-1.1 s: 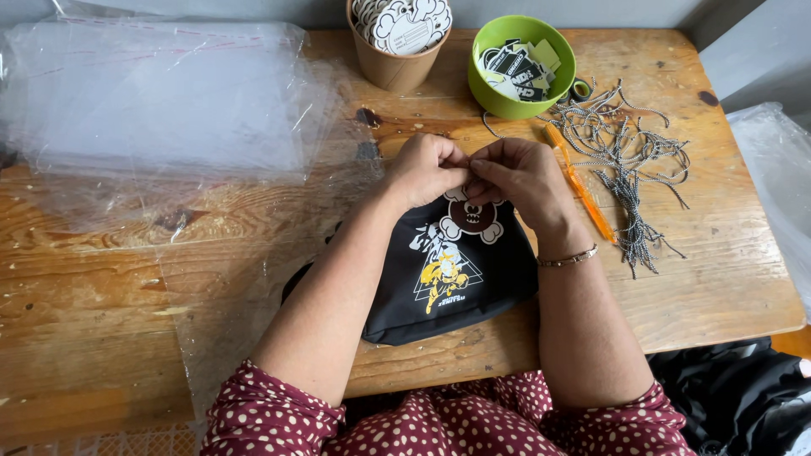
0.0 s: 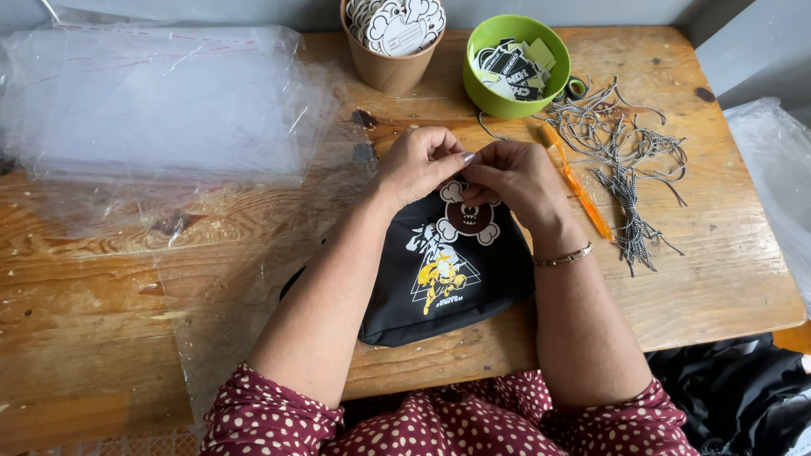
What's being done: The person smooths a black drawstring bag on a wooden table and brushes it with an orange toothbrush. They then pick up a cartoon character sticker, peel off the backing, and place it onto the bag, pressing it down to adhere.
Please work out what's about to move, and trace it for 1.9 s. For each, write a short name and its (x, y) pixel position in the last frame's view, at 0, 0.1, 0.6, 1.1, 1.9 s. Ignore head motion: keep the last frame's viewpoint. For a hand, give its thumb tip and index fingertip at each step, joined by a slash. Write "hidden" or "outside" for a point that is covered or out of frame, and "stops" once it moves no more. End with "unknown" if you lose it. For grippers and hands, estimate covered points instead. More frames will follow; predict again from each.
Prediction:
left hand: (466, 156)/(466, 152) (464, 155)/(464, 152) (467, 170)/(467, 167) (467, 171)/(465, 170) (474, 185)/(474, 168)

